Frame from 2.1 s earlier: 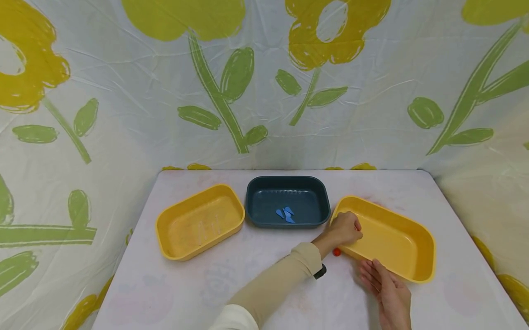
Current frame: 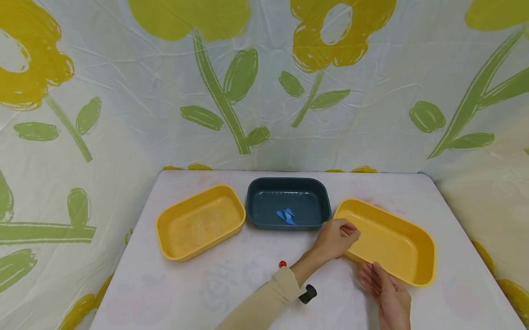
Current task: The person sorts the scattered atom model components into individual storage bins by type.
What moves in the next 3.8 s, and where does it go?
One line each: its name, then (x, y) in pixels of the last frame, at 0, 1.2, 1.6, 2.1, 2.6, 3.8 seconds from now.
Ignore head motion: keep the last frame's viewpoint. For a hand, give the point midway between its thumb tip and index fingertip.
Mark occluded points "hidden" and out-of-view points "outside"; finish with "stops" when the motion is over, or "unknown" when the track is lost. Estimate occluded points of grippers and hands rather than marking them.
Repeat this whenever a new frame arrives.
left hand: (368, 233) (342, 248) (344, 253) (347, 256) (348, 257) (345, 249)

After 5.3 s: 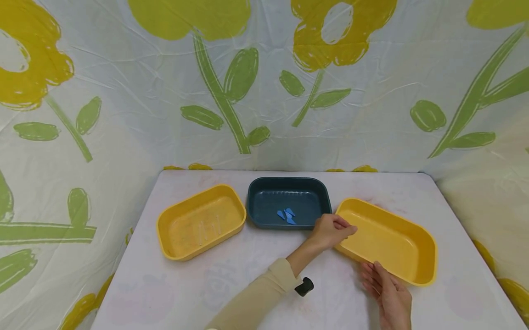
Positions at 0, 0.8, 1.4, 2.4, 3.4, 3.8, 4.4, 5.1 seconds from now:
left hand: (362, 230) (374, 236) (373, 247) (375, 242) (371, 237) (362, 237) (343, 238) (310, 242)

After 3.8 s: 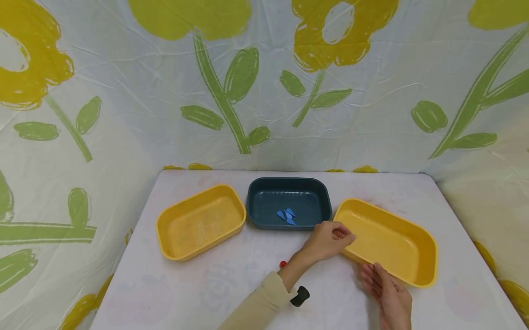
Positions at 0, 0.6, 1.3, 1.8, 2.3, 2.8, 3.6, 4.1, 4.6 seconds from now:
left hand: (362, 238) (344, 239) (310, 243) (292, 249) (293, 258) (294, 260) (294, 259) (293, 255) (295, 249)

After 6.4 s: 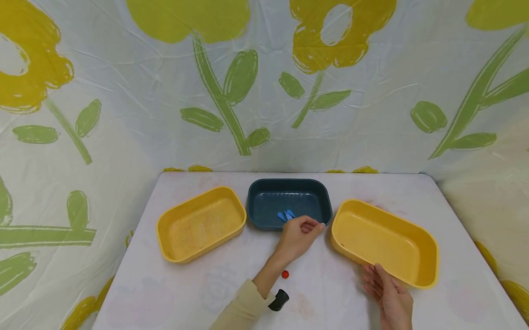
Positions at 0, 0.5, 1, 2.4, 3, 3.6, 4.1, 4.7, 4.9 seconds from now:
left hand: (331, 227) (345, 222) (360, 221) (377, 233) (373, 239) (375, 241) (377, 234) (372, 234) (368, 233)

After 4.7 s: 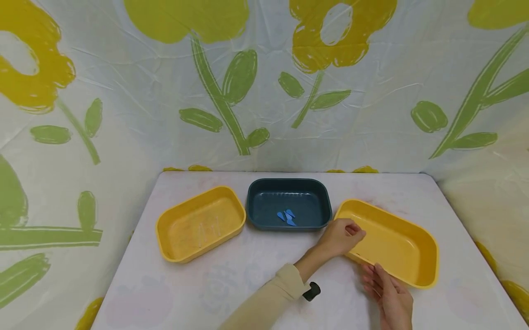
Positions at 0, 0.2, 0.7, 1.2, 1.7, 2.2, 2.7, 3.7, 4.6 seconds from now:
left hand: (372, 234) (369, 234) (357, 235) (341, 236) (325, 238) (311, 244) (300, 252) (294, 270) (297, 274)

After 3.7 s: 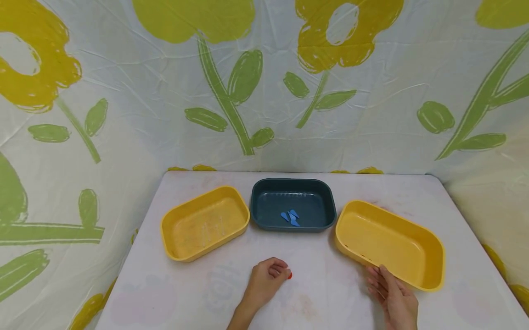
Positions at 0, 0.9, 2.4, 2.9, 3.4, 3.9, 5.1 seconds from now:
red atom ball: (289, 275) (289, 272) (298, 245) (309, 236) (320, 230) hidden hidden
left hand: (298, 270) (301, 274) (310, 246) (320, 238) (329, 230) (338, 219) (367, 226)

